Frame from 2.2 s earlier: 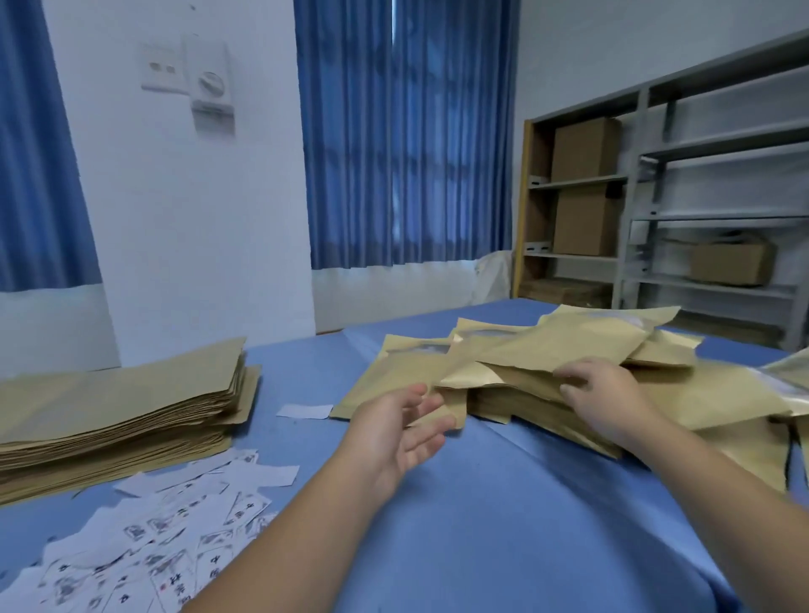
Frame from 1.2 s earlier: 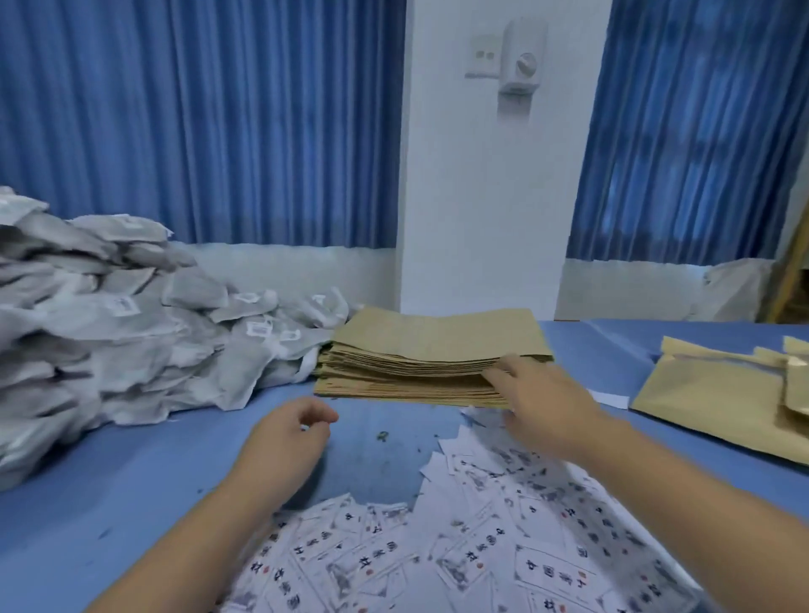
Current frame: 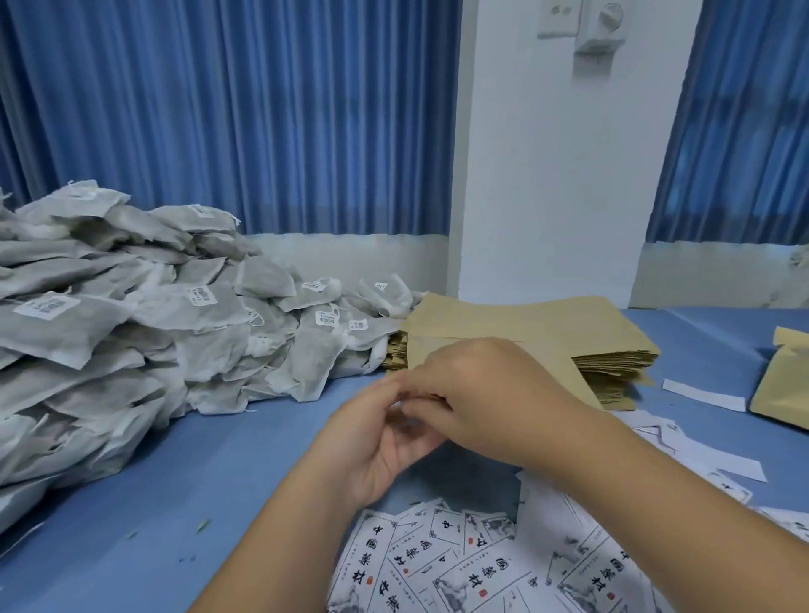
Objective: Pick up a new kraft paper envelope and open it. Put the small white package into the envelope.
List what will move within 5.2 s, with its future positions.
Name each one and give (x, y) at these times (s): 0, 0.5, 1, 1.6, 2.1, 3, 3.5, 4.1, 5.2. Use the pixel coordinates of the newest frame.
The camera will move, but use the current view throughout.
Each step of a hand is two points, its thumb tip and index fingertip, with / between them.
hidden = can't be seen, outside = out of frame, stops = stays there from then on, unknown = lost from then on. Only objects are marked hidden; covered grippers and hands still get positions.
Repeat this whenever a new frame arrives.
kraft paper envelope with clear window: (518, 354) (486, 347) (465, 345) (448, 358) (460, 364) (455, 368) (457, 346) (456, 361) (422, 361)
left hand: (426, 385)/(442, 381) (376, 351)/(418, 373) (450, 363)/(469, 382) (430, 374)/(444, 370) (435, 381)/(451, 374) (440, 412)/(470, 399) (440, 406)/(458, 389) (414, 420)/(424, 415) (377, 352)/(369, 342)
right hand: (397, 395)/(393, 393) (483, 394)/(483, 399) (450, 410)/(454, 406) (430, 403)/(420, 380) (448, 388)/(453, 394) (440, 392)/(449, 405) (441, 382)/(449, 392) (423, 422)/(414, 410) (443, 323)/(427, 328)

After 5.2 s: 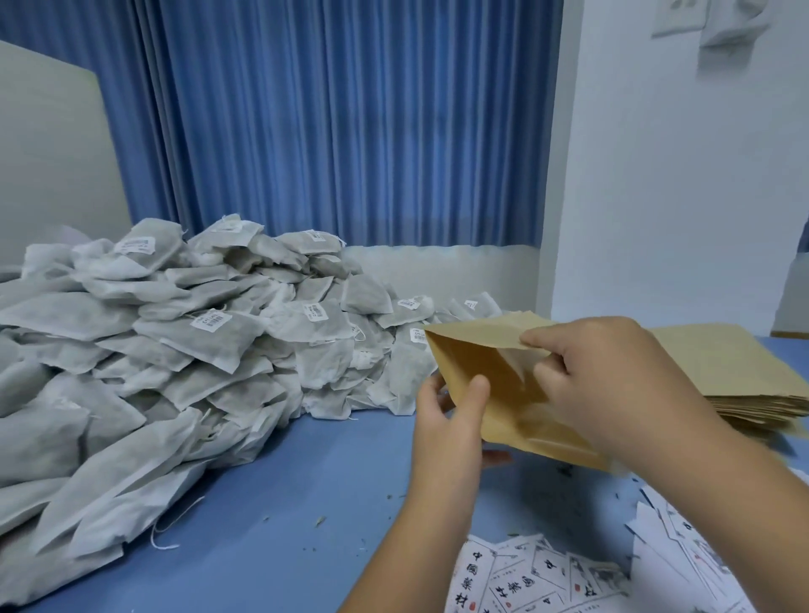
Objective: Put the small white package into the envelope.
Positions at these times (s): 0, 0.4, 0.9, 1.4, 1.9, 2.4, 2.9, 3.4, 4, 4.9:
kraft paper envelope with clear window: (518, 386) (498, 375) (518, 371) (528, 368) (565, 387) (582, 396) (585, 398) (559, 377) (551, 379) (552, 382)
small white sachet: (307, 322) (307, 322) (305, 312) (358, 299) (532, 343) (553, 386) (570, 377) (580, 376) stops
small white sachet: hidden hidden hidden hidden (384, 337) (384, 337) (384, 337) (384, 337) (365, 345) (424, 399)
left hand: (479, 377)/(469, 366) (368, 387)/(376, 356) (322, 348)/(321, 322) (358, 322)/(357, 313) (490, 358)/(542, 339) (547, 370)/(552, 341) (538, 378)/(548, 368) (528, 364)/(560, 361) (368, 383)/(361, 358) (409, 393)/(391, 378)
right hand: (551, 355)/(532, 358) (525, 346)/(515, 364) (531, 337)/(517, 350) (545, 339)/(532, 344) (562, 337)/(538, 350) (560, 343)/(538, 349) (566, 338)/(547, 339) (570, 346)/(545, 338) (565, 353)/(550, 341) (569, 355)/(549, 344)

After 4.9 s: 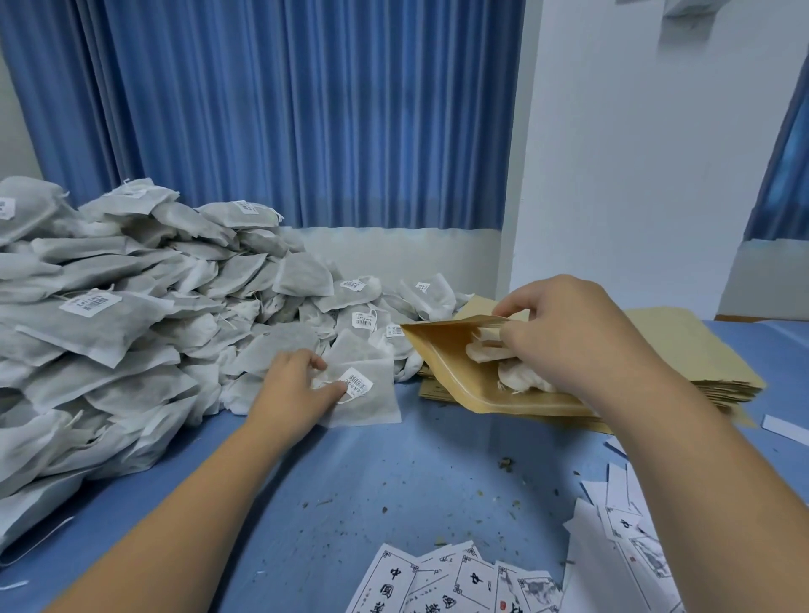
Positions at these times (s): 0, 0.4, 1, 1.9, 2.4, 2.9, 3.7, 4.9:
kraft paper envelope with clear window: (490, 373) (485, 372) (490, 371) (531, 371) (519, 390) (489, 377) (473, 375) (507, 380)
small white sachet: (358, 392) (367, 396) (390, 408) (465, 384) (472, 390) (467, 347) (492, 372) (509, 369)
small white sachet: (276, 348) (276, 348) (276, 348) (276, 348) (276, 348) (276, 348) (284, 348) (448, 357)
left hand: (345, 384)/(326, 368) (368, 412)/(343, 381) (379, 427)/(380, 387) (448, 396)/(456, 404) (473, 378)/(457, 394) (473, 364)/(503, 340) (297, 386)/(295, 376) (449, 354)/(452, 360)
right hand: (509, 342)/(489, 331) (503, 347)/(485, 328) (505, 345)/(487, 335) (522, 330)/(500, 333) (503, 326)/(480, 321) (488, 316)/(460, 307) (506, 321)/(479, 316) (516, 317)/(488, 310)

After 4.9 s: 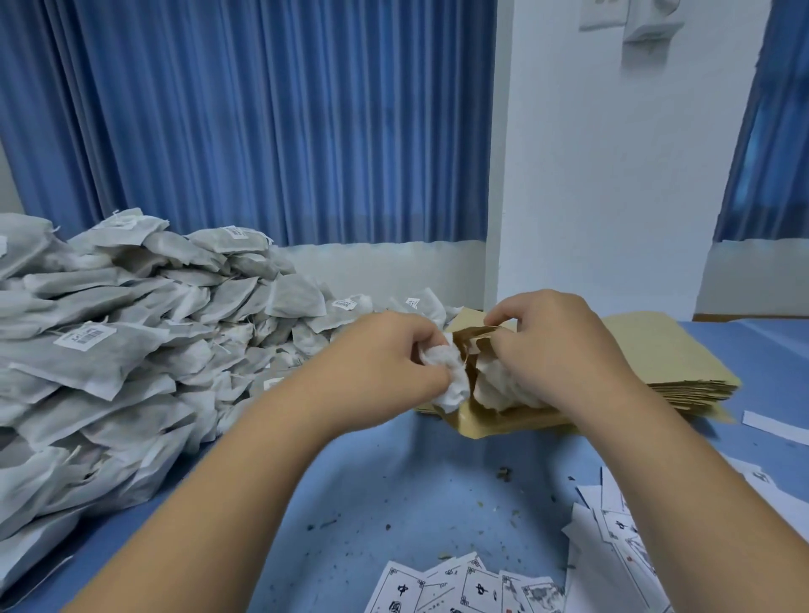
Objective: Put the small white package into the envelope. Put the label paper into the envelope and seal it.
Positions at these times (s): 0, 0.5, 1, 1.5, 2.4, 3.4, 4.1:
kraft paper envelope with clear window: (499, 392) (465, 371) (471, 385) (476, 393) (518, 329) (498, 391) (506, 393)
small white sachet: (444, 375) (466, 374) (461, 358) (468, 367) hidden (477, 372) (496, 382)
printed white label paper: (397, 590) (397, 590) (397, 590) (397, 590) (397, 590) outside outside
left hand: (443, 370)/(446, 376) (449, 370)/(459, 379) (446, 335)/(427, 302) (430, 331)/(455, 339) (439, 311)/(458, 287) (446, 342)/(454, 322) (460, 357)/(467, 337)
right hand: (505, 330)/(478, 325) (480, 317)/(444, 309) (486, 312)/(460, 307) (458, 321)/(441, 315) (484, 373)/(479, 361) outside/(361, 594) outside

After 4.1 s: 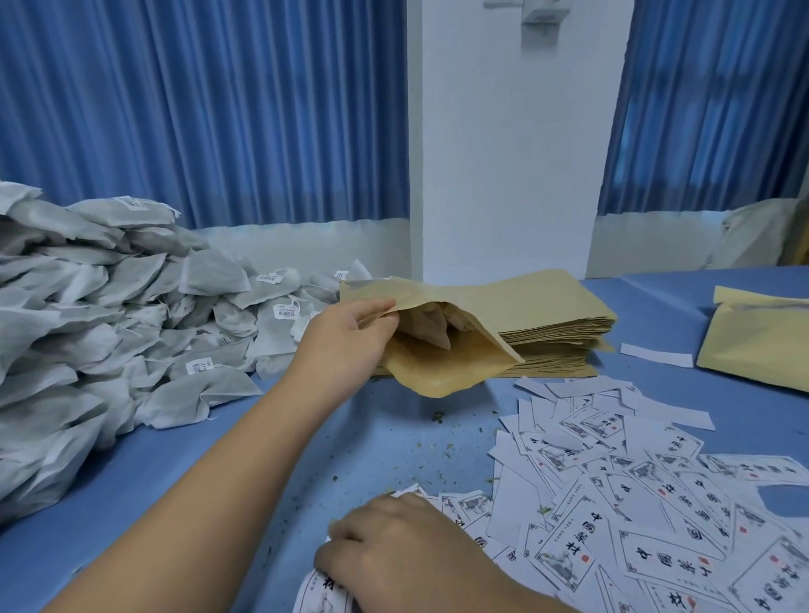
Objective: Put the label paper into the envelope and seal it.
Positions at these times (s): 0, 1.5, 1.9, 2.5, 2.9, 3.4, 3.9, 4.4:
kraft paper envelope with clear window: (436, 341) (429, 317) (437, 319) (432, 325) (433, 317) (454, 317) (459, 332) (447, 333)
printed white label paper: (324, 593) (427, 403) hidden hidden hidden hidden (454, 357) (428, 368)
left hand: (392, 312)/(398, 294) (406, 314)/(423, 295) (396, 306)/(411, 289) (398, 301)/(413, 287) (383, 294)/(405, 278) (394, 289)/(423, 276) (392, 303)/(415, 280) (346, 307)/(378, 273)
right hand: (338, 592)/(317, 564) (423, 366)/(419, 389) (426, 371)/(422, 372) (451, 383)/(441, 390) (437, 374)/(421, 374) (444, 386)/(434, 379) (512, 441)/(459, 438) (505, 391)/(491, 365)

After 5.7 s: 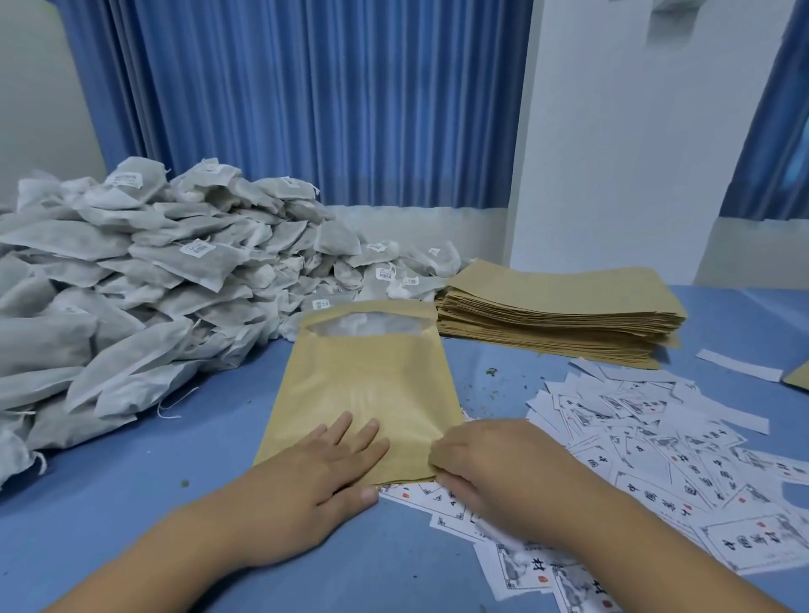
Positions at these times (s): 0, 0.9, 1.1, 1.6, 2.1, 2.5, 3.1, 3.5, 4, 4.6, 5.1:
kraft paper envelope with clear window: (364, 392) (369, 397) (368, 391) (378, 385) (380, 389) (381, 390) (388, 389) (387, 388) (395, 385) (404, 383) (394, 378)
left hand: (375, 486)/(396, 429) (276, 444)/(294, 439) (283, 436)/(293, 435) (282, 443)/(286, 449) (294, 440)/(292, 450) (313, 443)/(316, 457) (360, 448)/(342, 462) (368, 466)/(365, 465) (391, 454)/(378, 457) (383, 433)/(362, 444) (349, 427)/(322, 386)
right hand: (435, 463)/(442, 470) (430, 482)/(448, 437) (437, 495)/(451, 455) (495, 440)/(481, 434) (484, 455)/(463, 447) (480, 456)/(460, 453) (459, 458)/(451, 465) (460, 453)/(451, 460) (472, 457)/(460, 454) (488, 447)/(487, 441) (466, 415)/(449, 406)

